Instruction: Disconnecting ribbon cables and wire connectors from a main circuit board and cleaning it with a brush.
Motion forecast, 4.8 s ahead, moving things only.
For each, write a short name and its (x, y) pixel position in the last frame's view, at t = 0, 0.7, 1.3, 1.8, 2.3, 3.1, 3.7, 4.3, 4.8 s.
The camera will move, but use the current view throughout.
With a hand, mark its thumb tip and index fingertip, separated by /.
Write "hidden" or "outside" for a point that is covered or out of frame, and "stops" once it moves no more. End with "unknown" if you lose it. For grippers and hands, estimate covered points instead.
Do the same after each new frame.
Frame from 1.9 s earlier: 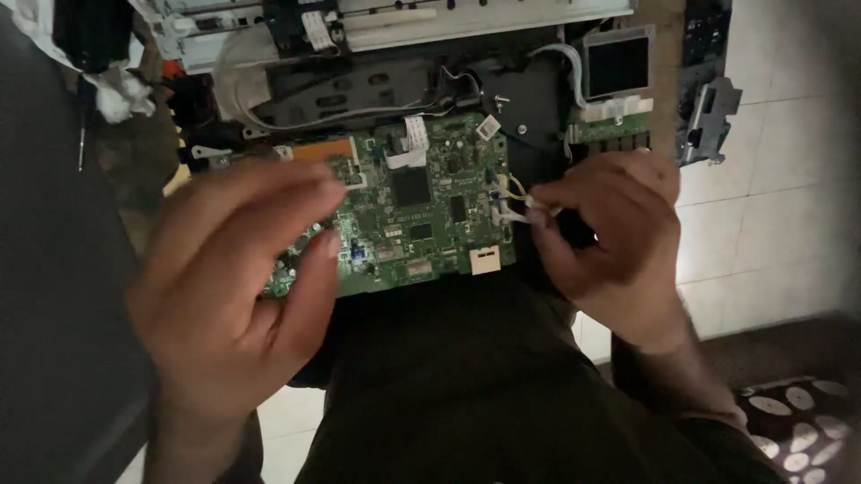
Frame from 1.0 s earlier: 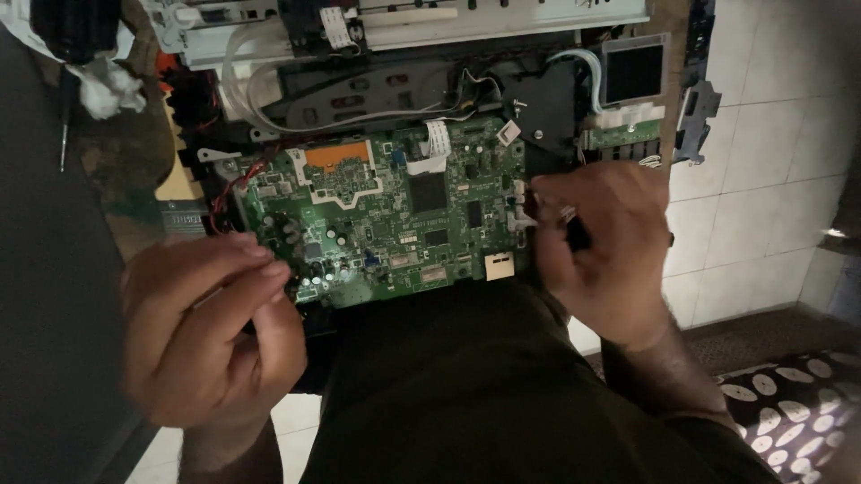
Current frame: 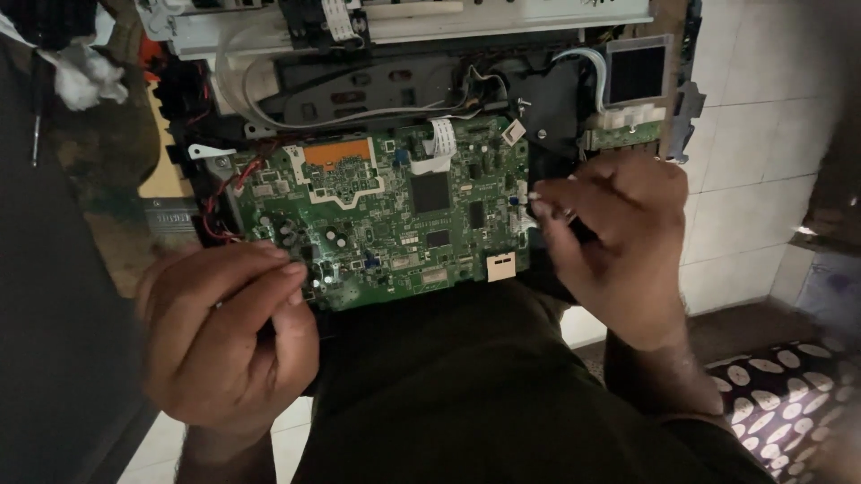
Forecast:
right hand: (538, 194)/(538, 191) (543, 210)/(537, 199) (542, 203)/(539, 204) (538, 204)/(546, 205) (539, 206)/(538, 205) (558, 202)/(553, 193) (530, 206)/(530, 196) (524, 201)/(524, 207) (523, 204)/(524, 211)

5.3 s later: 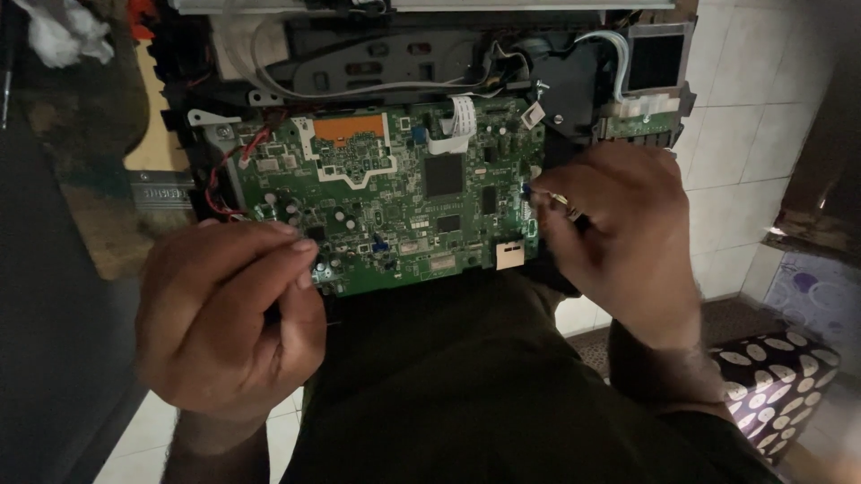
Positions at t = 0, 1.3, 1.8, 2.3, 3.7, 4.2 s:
left hand: (300, 264)/(310, 254) (307, 266)/(314, 253) (300, 258)/(312, 257) (310, 275)/(309, 255) (312, 281)/(310, 252) (302, 265)/(319, 249)
right hand: (540, 188)/(538, 204) (557, 176)/(548, 184) (561, 181)/(550, 185) (561, 178)/(550, 179) (558, 180)/(541, 187) (597, 181)/(620, 126)

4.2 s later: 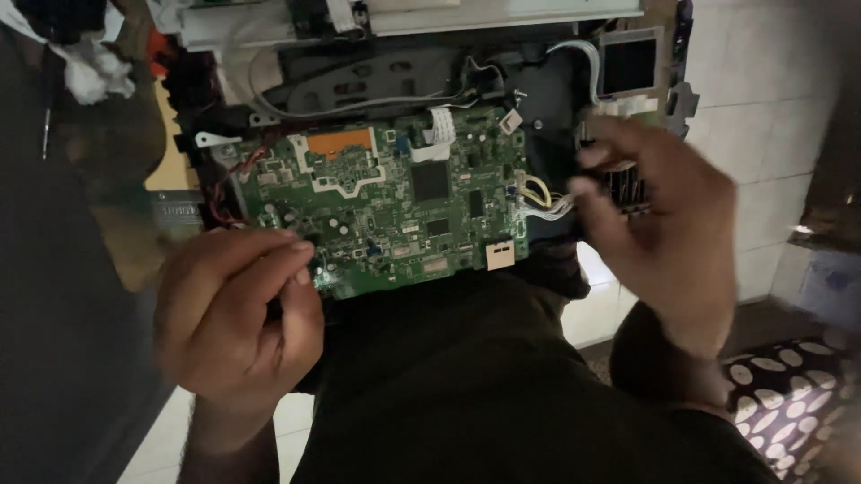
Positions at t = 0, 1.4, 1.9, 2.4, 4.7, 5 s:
left hand: (295, 266)/(310, 251) (314, 256)/(304, 251) unknown
right hand: (571, 179)/(588, 126) (813, 146)/outside (645, 128)/(661, 127) (650, 145)/(675, 133) unknown

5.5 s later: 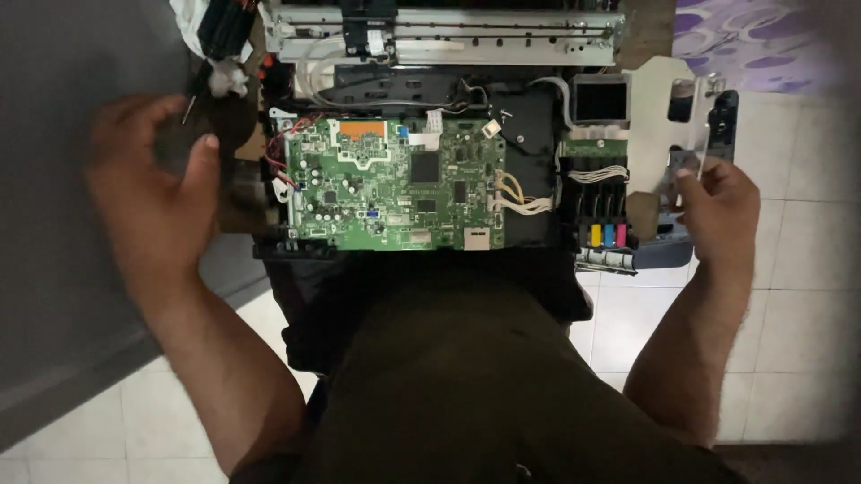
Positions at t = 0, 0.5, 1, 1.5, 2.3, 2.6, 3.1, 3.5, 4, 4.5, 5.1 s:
wooden paintbrush with red tip: (254, 141) (254, 141) (254, 141) (246, 139) (354, 223) (337, 146) (322, 140) (322, 137) (321, 136) (361, 134) (304, 245)
silver metal shield plate: (669, 132) (654, 129) (659, 136) (649, 138) stops
left hand: (201, 141)/(181, 104) (203, 145)/(194, 108) (212, 139)/(185, 84) (261, 180)/(252, 149) (345, 237)/(342, 219) (231, 182)/(192, 116) (255, 187)/(261, 118) (280, 171)/(257, 112) (269, 162)/(265, 118) (281, 202)/(228, 108) (289, 207)/(249, 115)
right hand: (684, 173)/(678, 174) (678, 163)/(671, 162) (696, 178)/(674, 153) (834, 159)/(844, 175) (368, 236)/(361, 188) (358, 158)/(364, 146) (345, 163)/(333, 128) (342, 152)/(332, 133) (342, 165)/(344, 157) (355, 156)/(359, 136) (309, 259)/(294, 231)

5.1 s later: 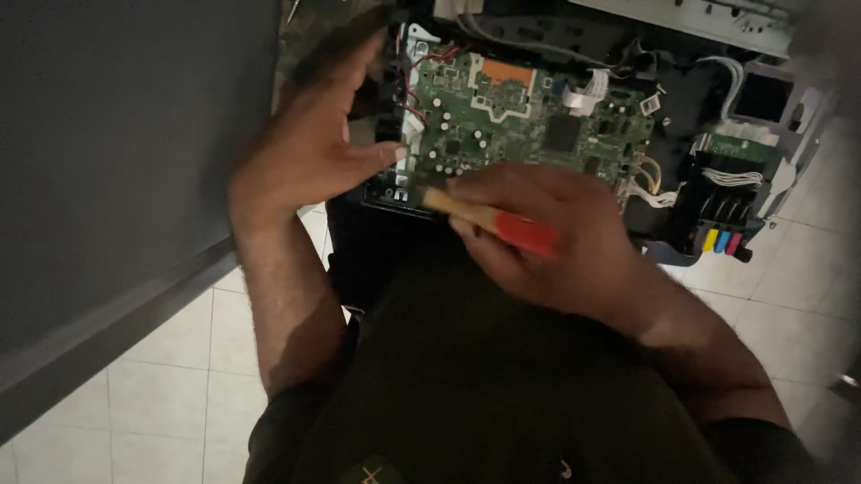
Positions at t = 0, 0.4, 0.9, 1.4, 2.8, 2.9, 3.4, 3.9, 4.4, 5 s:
wooden paintbrush with red tip: (478, 215) (477, 202) (557, 147) (614, 155) (604, 185) (604, 198) (606, 177) (568, 76) (597, 120) (569, 158)
left hand: (403, 153)/(379, 31) (411, 155)/(379, 38) (417, 154)/outside (475, 207)/(353, 134) (465, 211)/(344, 95) (465, 213)/(346, 95) (465, 213)/(357, 96) (463, 210)/(355, 95) (461, 212)/(359, 94) (463, 205)/(373, 99)
right hand: (460, 227)/(455, 193) (461, 216)/(462, 198) (544, 150)/(542, 120) (569, 148)/(590, 129) (568, 151)/(544, 145) (563, 175)/(563, 169) (563, 190)/(570, 160) (540, 111)/(568, 112) (554, 119)/(558, 92) (543, 157)/(547, 139)

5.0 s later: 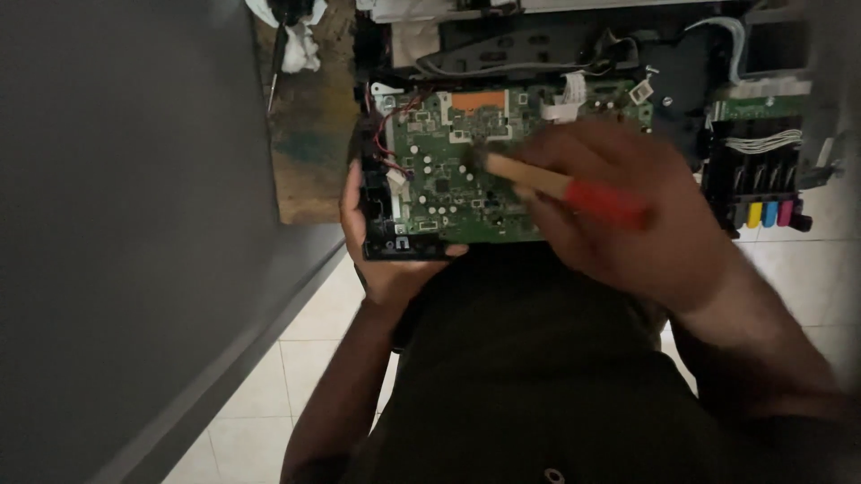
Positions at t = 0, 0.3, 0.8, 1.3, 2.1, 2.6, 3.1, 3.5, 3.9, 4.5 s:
wooden paintbrush with red tip: (549, 183) (557, 275) (605, 284) (664, 226) (756, 136) (745, 148) (850, 148) (551, 271) (567, 136) (449, 118)
left hand: (461, 244)/(353, 163) (465, 242)/(356, 163) (466, 252)/(357, 165) (465, 246)/(365, 160) (473, 238)/(377, 151) (477, 243)/(385, 152) (464, 241)/(378, 167) (462, 248)/(357, 167) stops
right hand: (521, 188)/(523, 168) (533, 237)/(537, 219) (558, 254)/(583, 231) (794, 150)/(816, 123) (755, 181)/(717, 164) (739, 186)/(709, 167) (844, 161)/outside (529, 223)/(539, 216) (532, 170)/(514, 167) (443, 146)/(430, 142)

